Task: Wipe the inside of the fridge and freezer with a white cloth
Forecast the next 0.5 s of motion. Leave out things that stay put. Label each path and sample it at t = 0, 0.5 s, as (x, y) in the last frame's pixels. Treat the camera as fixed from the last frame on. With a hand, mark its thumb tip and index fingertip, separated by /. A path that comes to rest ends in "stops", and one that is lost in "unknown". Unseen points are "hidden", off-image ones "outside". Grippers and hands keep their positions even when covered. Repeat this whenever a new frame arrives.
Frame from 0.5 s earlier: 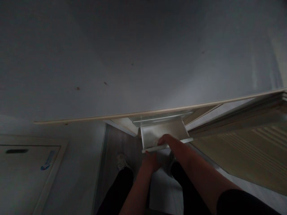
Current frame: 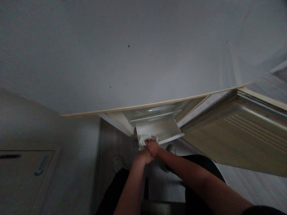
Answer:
white cloth: (144, 142) (159, 142)
right hand: (146, 150)/(143, 145) (161, 149)/(160, 138)

